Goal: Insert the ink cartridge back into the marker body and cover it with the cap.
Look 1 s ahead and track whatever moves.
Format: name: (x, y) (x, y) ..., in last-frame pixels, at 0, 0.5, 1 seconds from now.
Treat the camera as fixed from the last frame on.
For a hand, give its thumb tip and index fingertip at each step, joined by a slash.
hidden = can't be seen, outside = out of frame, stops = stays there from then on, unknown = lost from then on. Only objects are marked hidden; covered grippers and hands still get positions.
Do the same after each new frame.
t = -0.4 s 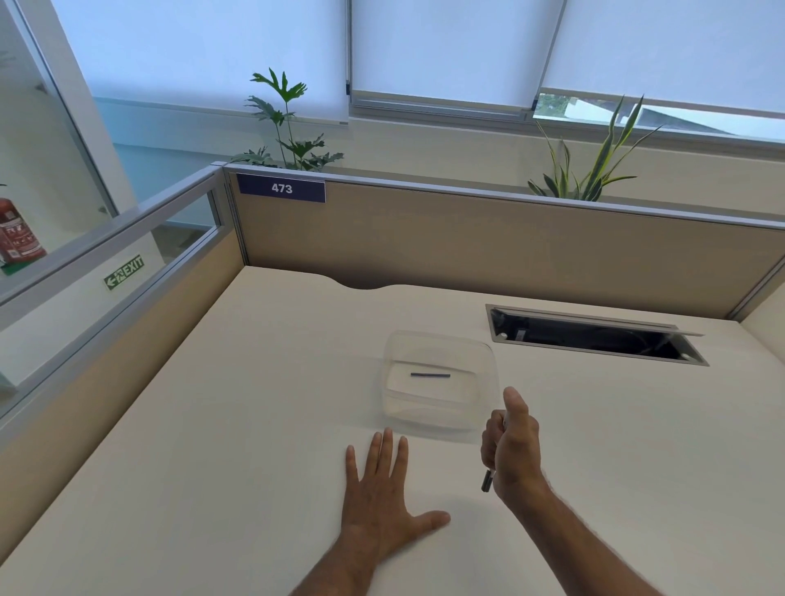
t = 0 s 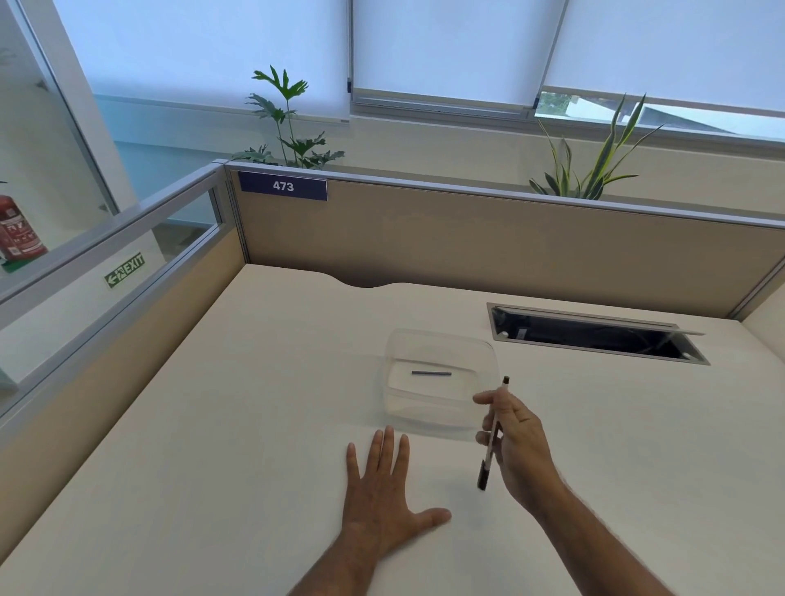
white marker with black cap: (493, 434) (480, 456) (472, 478)
right hand: (494, 392)/(472, 408) (487, 470)/(492, 464) (482, 502)/(481, 497)

